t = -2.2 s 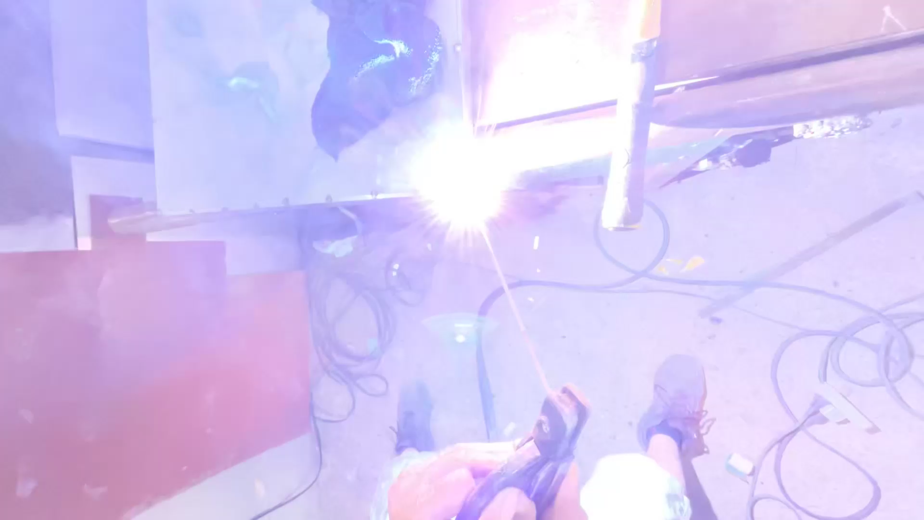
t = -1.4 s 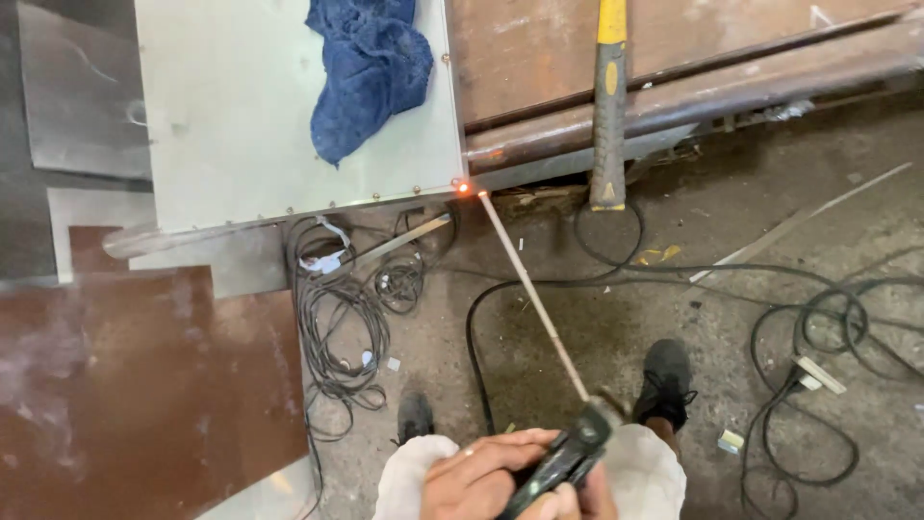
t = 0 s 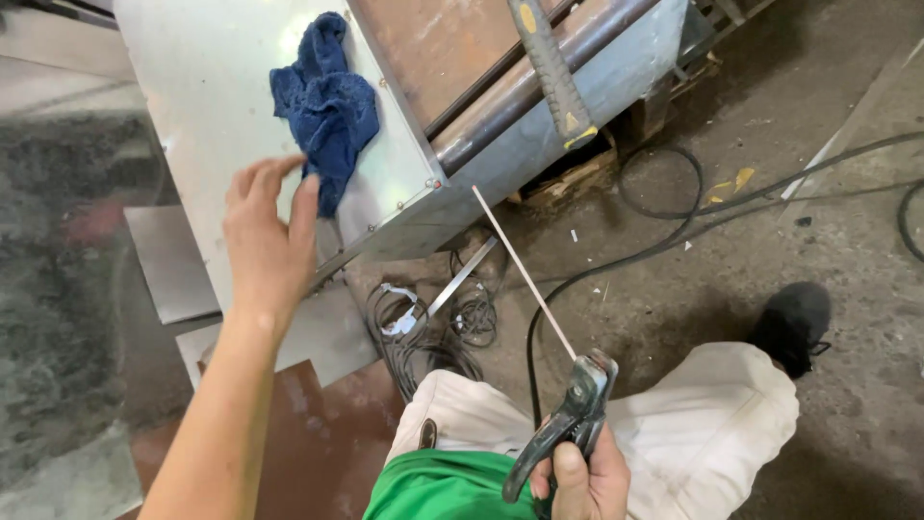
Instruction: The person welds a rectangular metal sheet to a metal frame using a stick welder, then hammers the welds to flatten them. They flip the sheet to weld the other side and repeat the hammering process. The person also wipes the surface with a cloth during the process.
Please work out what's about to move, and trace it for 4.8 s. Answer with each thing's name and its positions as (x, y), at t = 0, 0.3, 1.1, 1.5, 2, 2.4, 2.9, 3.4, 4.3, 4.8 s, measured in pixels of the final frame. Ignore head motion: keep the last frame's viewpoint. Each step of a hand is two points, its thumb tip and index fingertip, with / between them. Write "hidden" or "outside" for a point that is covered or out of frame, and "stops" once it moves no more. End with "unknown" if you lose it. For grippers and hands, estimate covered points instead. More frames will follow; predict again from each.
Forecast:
left hand: (317, 184)/(301, 165) (374, 205)/(292, 150) (375, 214)/(295, 163) stops
right hand: (568, 440)/(551, 420) (569, 443)/(557, 429) (560, 440)/(550, 400) (556, 438)/(543, 401) (561, 437)/(553, 393) (554, 444)/(547, 405) (560, 443)/(559, 395) (553, 444)/(555, 392) (555, 442)/(554, 391) (557, 440)/(552, 398)

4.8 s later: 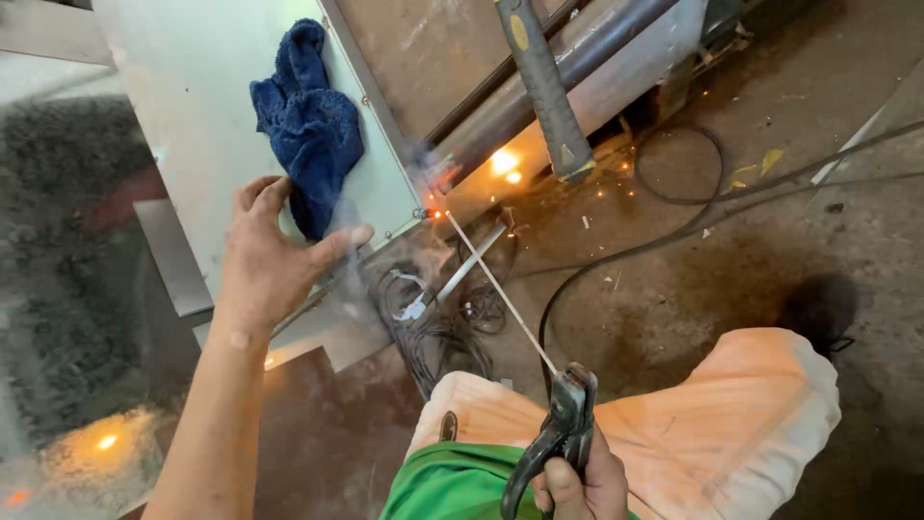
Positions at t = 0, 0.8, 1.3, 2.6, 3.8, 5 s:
black electrode holder with welding rod: (566, 428) (567, 429) (558, 425) (795, 468) outside outside
blue cloth: (308, 126) (308, 126) (308, 126) (359, 137) outside (285, 360)
hammer with yellow and gray handle: (518, 26) (518, 26) (518, 26) (518, 26) outside hidden
rectangular sheet metal box: (231, 107) (231, 107) (231, 107) (231, 107) (231, 107) (264, 111)
left hand: (364, 238)/(284, 180) (363, 238)/(284, 182) (364, 239)/(284, 181) (380, 192)/(375, 154) outside (296, 301)/(317, 319)
right hand: (556, 459)/(552, 411) (551, 451)/(553, 407) (550, 457)/(550, 407) (790, 515)/(754, 490) outside outside

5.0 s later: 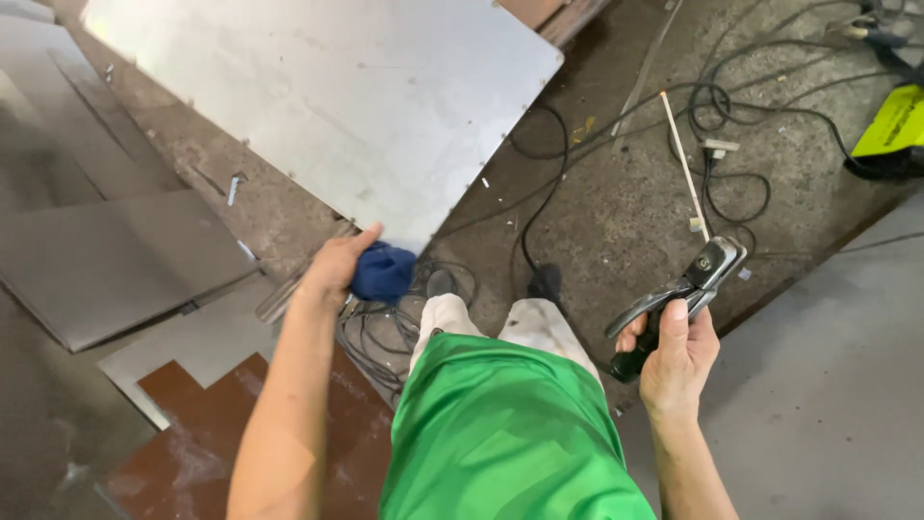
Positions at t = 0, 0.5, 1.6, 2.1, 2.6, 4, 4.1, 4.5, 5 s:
black electrode holder with welding rod: (684, 296) (715, 299) (547, 190) (559, 95) (632, 218) (421, 59) (422, 56) (427, 60) (430, 66)
blue cloth: (383, 272) (473, 233) (234, 141) (258, 271) (338, 105) (396, 72) stops
hammer with yellow and gray handle: hidden hidden hidden hidden hidden (601, 118) (574, 157) (539, 176) (553, 191)
rectangular sheet metal box: (339, 65) (359, 66) outside (295, 68) (340, 66) stops
left hand: (376, 225)/(383, 246) (481, 191)/(473, 201) (201, 99)/(217, 105) (228, 240)/(246, 245) (320, 60)/(314, 75) (478, 138)/(462, 88) (476, 135)/(466, 90) (480, 142)/(466, 91) (481, 145)/(468, 93)
right hand: (680, 302)/(659, 305) (716, 305)/(694, 314) (517, 180)/(526, 161) (524, 109)/(529, 93) (605, 227)/(610, 223) (610, 146)/(599, 151) (587, 180)/(584, 193) (558, 185)/(549, 204) (569, 199)/(572, 191)

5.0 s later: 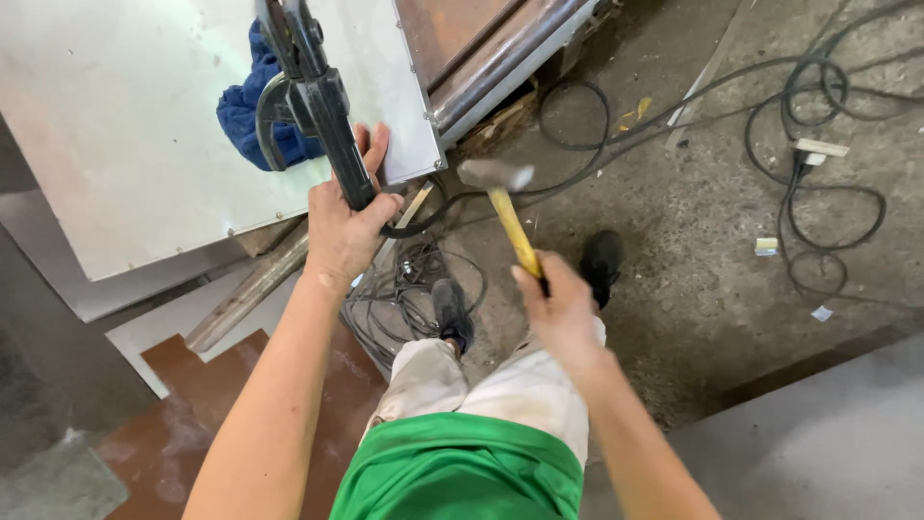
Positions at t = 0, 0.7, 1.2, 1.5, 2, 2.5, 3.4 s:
black electrode holder with welding rod: (319, 104) (330, 112) (344, 107) (415, 181) (522, 352) (494, 357) (520, 359)
hammer with yellow and gray handle: (518, 243) (568, 162) (534, 95) (507, 41) stops
rectangular sheet metal box: (205, 104) (205, 104) (205, 104) (205, 104) (205, 104) (205, 104) (233, 81)
left hand: (393, 205)/(382, 133) (396, 201)/(377, 126) (393, 197)/(376, 127) (428, 224)/(419, 192) (427, 319)/(396, 257) (451, 370)/(421, 253) (389, 183)/(382, 152)
right hand: (518, 270)/(526, 257) (558, 181)/(554, 152) unknown

